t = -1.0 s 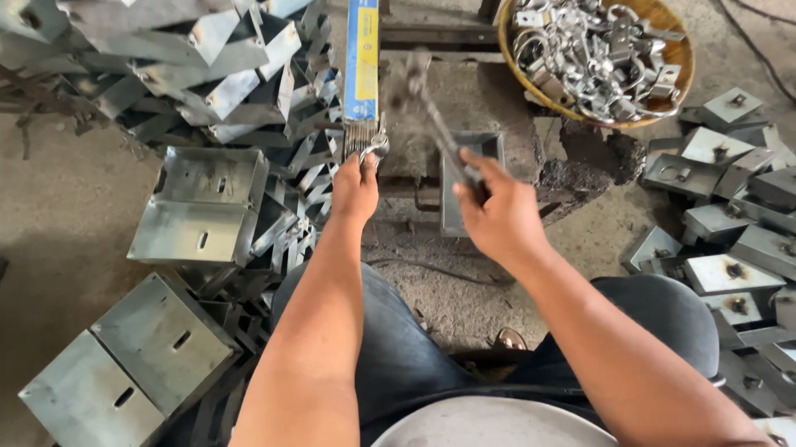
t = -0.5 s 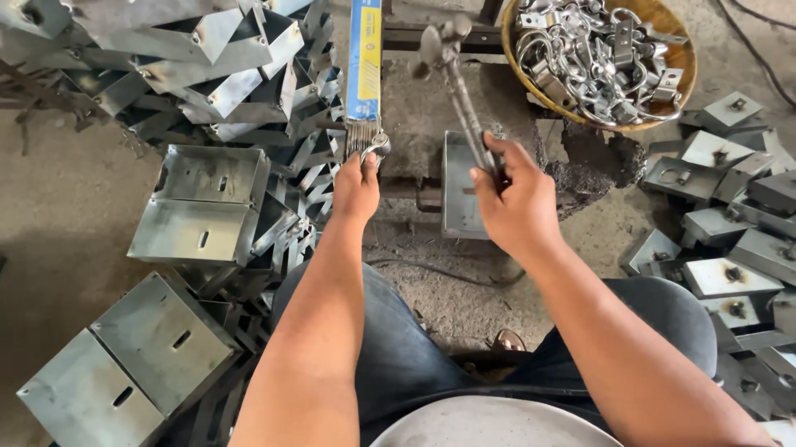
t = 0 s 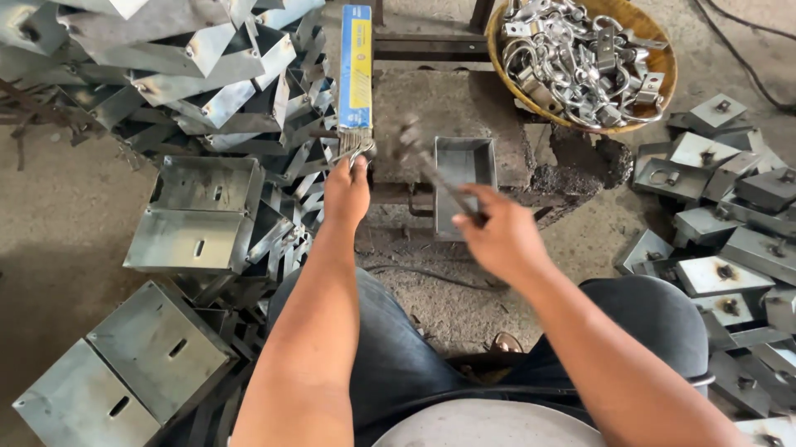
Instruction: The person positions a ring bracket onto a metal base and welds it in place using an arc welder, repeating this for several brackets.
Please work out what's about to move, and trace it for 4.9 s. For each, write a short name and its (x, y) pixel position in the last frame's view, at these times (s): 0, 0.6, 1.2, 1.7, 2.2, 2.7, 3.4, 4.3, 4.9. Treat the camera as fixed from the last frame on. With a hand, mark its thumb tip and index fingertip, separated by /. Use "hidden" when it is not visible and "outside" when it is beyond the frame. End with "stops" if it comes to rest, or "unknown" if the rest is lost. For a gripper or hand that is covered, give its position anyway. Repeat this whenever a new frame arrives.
metal-handled hammer: (438, 176) (590, 190) (594, 187) (624, 206) (596, 185) (587, 194) (579, 198) (603, 237) (543, 179)
steel ring bracket: (356, 150) (368, 169) (437, 193) (515, 219) (474, 173) (480, 181) (478, 188) (489, 196) (475, 157)
slotted sheet-metal box base: (464, 184) (464, 184) (464, 184) (464, 184) (464, 184) (464, 184) (478, 211) (491, 216) (456, 148)
left hand: (362, 159)/(360, 160) (349, 151)/(352, 153) (432, 156)/(433, 156) (493, 169)/(515, 176) (483, 141)/(482, 138) (488, 155)/(489, 149) (483, 166)/(482, 155) (484, 164)/(491, 153) (440, 133)/(438, 123)
right hand: (459, 222)/(465, 190) (598, 243)/(605, 218) (575, 228)/(592, 209) (520, 259)/(509, 268) (581, 230)/(606, 209) (581, 249)/(597, 239) (579, 266)/(576, 272) (593, 277)/(602, 267) (538, 230)/(545, 200)

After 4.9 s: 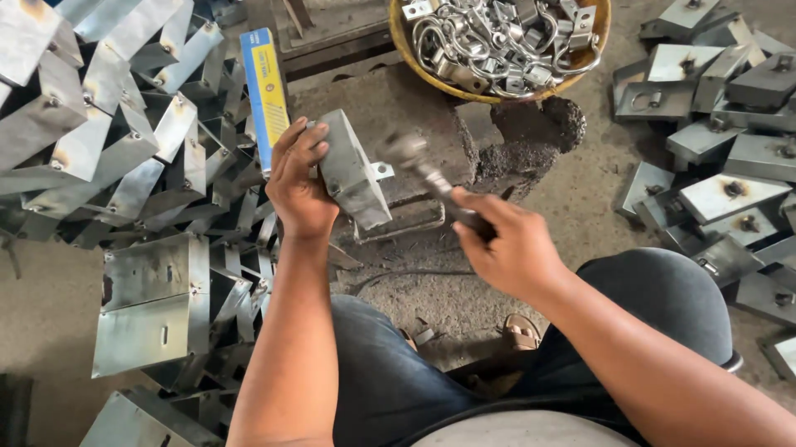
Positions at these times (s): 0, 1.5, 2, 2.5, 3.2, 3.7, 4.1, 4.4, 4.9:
metal-handled hammer: (438, 184) (539, 180) stops
steel ring bracket: (379, 170) (371, 158) (374, 160) (371, 154) (372, 154) (372, 154) (372, 153) (373, 154) hidden
slotted sheet-metal box base: (352, 170) (372, 175) (376, 179) (372, 173) (381, 164) stops
black welding electrode holder with cable: hidden hidden hidden (738, 119) (439, 177) (434, 175) (432, 178) stops
left hand: (335, 157)/(324, 152) (365, 153)/(363, 146) stops

